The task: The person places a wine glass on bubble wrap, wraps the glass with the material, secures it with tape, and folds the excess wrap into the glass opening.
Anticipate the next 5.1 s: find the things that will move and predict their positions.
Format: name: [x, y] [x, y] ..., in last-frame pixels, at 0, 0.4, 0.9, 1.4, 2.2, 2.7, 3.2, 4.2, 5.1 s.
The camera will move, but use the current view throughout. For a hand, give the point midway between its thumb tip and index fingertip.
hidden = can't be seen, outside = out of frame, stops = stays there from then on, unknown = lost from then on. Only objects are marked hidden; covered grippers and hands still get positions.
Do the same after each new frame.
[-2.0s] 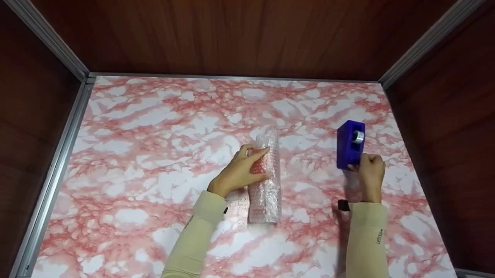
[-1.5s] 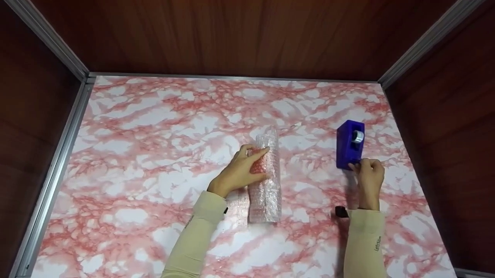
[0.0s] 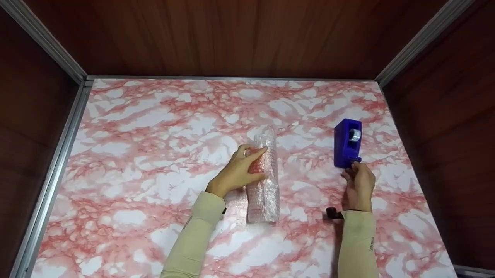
piece of clear tape: [353, 162] [348, 166] [340, 167] [318, 165] [278, 162] [264, 161] [265, 161] hidden hidden
right hand: [357, 162] [351, 165] [344, 166] [324, 165] [283, 160] [267, 164] [268, 164] [275, 152] [270, 159]

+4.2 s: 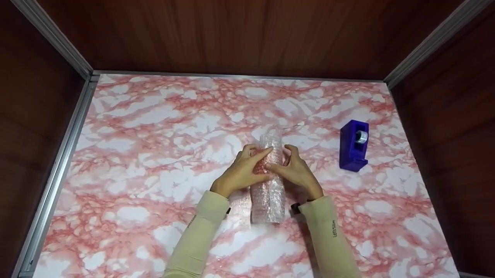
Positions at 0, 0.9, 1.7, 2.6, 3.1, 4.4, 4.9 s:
red wine glass in bubble wrap: [268, 175] [266, 174] [275, 160] [280, 161] stops
right hand: [280, 152] [275, 160] [284, 152] [290, 160] [297, 162] [291, 167] [290, 167]

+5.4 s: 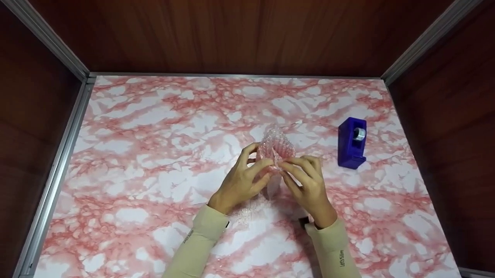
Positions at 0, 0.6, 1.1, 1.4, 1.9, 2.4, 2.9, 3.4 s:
left hand: [276, 165] [275, 162] [276, 153] [277, 157] [275, 160] [277, 158] [276, 162] [270, 170]

